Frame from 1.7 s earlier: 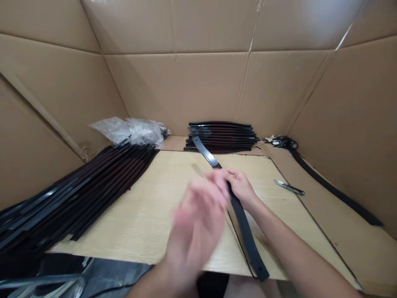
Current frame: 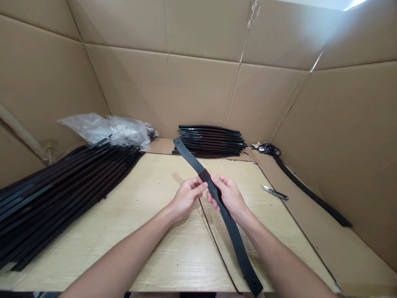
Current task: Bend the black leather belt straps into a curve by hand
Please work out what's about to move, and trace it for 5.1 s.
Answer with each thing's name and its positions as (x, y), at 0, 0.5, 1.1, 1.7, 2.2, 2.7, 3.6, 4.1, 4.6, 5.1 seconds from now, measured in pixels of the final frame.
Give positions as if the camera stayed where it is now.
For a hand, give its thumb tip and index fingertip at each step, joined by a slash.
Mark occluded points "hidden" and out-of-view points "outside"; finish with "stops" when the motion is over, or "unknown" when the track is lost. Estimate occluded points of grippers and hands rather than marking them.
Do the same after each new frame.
curved black strap: (213, 190) (210, 187) (206, 192) (207, 194) (206, 190) (206, 189) (208, 189) (206, 194) (208, 191) (204, 189)
thin dark brown cord: (214, 240) (212, 239) (209, 238) (209, 240) (204, 239) (205, 240) (204, 240) (204, 242) (204, 241) (201, 241)
right hand: (211, 174)/(206, 186) (209, 183)/(202, 176) (199, 202)/(201, 191) (205, 180)/(202, 193) (204, 186)/(203, 182) (202, 188)/(201, 191) (205, 187)/(202, 180) (199, 201)/(201, 195) (207, 178)/(198, 186) (201, 191)/(198, 185)

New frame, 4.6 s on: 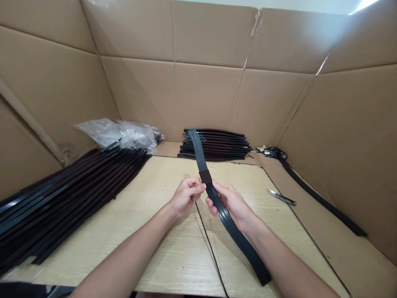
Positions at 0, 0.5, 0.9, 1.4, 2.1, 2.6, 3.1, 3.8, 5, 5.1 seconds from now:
left hand: (207, 184)/(197, 190) (206, 184)/(200, 185) (207, 187)/(197, 188) (210, 186)/(197, 191) (206, 186)/(201, 190) (207, 185)/(196, 189) (204, 177)/(193, 185) (206, 183)/(196, 185) (210, 189)/(198, 190) (209, 190)/(197, 191)
right hand: (212, 182)/(203, 189) (206, 194)/(204, 188) (209, 186)/(207, 192) (214, 180)/(207, 191) (206, 201)/(204, 198) (211, 181)/(202, 193) (210, 183)/(207, 189) (209, 187)/(210, 191) (213, 179)/(204, 198) (213, 180)/(204, 197)

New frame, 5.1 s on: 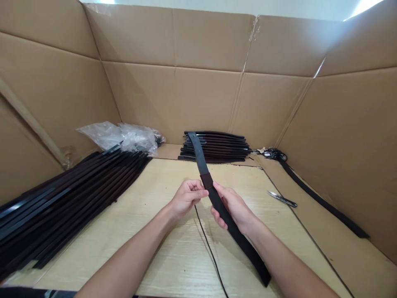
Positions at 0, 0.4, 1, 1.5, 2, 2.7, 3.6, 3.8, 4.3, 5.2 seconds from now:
curved black strap: (214, 196) (206, 211) (206, 209) (214, 195) (210, 192) (214, 194) (211, 198) (211, 199) (205, 215) (213, 195)
left hand: (210, 193)/(198, 193) (204, 192)/(200, 192) (205, 191)/(200, 193) (209, 194)/(201, 192) (205, 183)/(196, 186) (206, 186)/(195, 188) (207, 194)/(205, 191) (206, 198)/(202, 192) (205, 196)/(201, 197) (209, 196)/(208, 192)
right hand: (214, 183)/(205, 199) (206, 207)/(210, 215) (204, 207)/(210, 212) (211, 189)/(217, 198) (210, 192)/(208, 188) (212, 188)/(214, 194) (205, 205)/(211, 201) (205, 202)/(212, 202) (202, 225)/(207, 217) (208, 199)/(216, 199)

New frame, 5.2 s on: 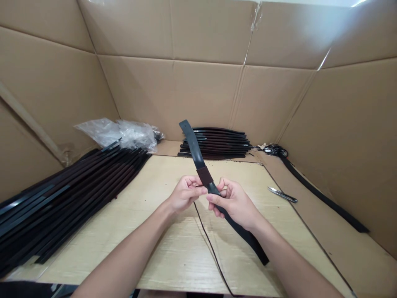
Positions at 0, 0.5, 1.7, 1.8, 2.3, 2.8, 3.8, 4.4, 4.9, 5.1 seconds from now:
curved black strap: (213, 191) (212, 188) (211, 191) (211, 193) (209, 203) (202, 216) (213, 191) (210, 190) (214, 191) (214, 188)
thin dark brown cord: (210, 244) (206, 242) (207, 243) (207, 244) (203, 245) (210, 256) (208, 245) (208, 243) stops
left hand: (209, 192)/(208, 188) (209, 181)/(200, 182) (209, 184)/(204, 185) (210, 187)/(206, 186) (202, 201)/(200, 193) (204, 197)/(200, 198) (210, 185)/(199, 186) (211, 185)/(205, 184) (209, 183)/(197, 186) (209, 180)/(199, 184)
right hand: (207, 195)/(216, 195) (211, 187)/(208, 182) (208, 193)/(206, 189) (206, 198)/(207, 195) (204, 212)/(210, 204) (199, 228)/(203, 217) (209, 192)/(215, 192) (206, 195)/(207, 188) (212, 182)/(215, 192) (213, 182)/(213, 188)

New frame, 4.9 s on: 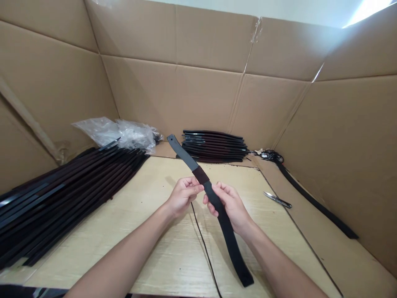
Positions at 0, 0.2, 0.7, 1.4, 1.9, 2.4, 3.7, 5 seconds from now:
curved black strap: (212, 195) (211, 192) (209, 197) (201, 219) (201, 218) (210, 196) (207, 188) (210, 189)
thin dark brown cord: (205, 245) (204, 245) (204, 246) (204, 257) (206, 254) (204, 250) (203, 235) (210, 242)
left hand: (206, 187)/(194, 189) (207, 184)/(197, 188) (208, 193)/(207, 191) (199, 201)/(195, 203) (201, 200)/(196, 202) (206, 199)/(208, 191) (204, 175)/(198, 180) (208, 180)/(198, 183)
right hand: (210, 186)/(212, 195) (210, 186)/(210, 192) (203, 204)/(204, 199) (201, 234)/(202, 217) (198, 232)/(201, 217) (204, 203)/(212, 196) (202, 185)/(199, 180) (203, 192)/(203, 186)

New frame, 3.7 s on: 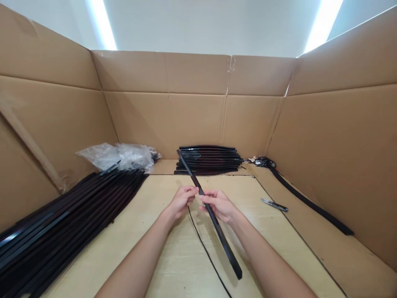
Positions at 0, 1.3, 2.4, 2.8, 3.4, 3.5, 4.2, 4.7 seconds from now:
thin dark brown cord: (205, 248) (211, 253) stops
right hand: (199, 197)/(197, 193) (200, 204)/(201, 199) (200, 199)/(200, 195) (204, 189)/(207, 196) (207, 187)/(206, 192) (204, 193)/(203, 191) (205, 188)/(204, 198) (200, 198)/(201, 189)

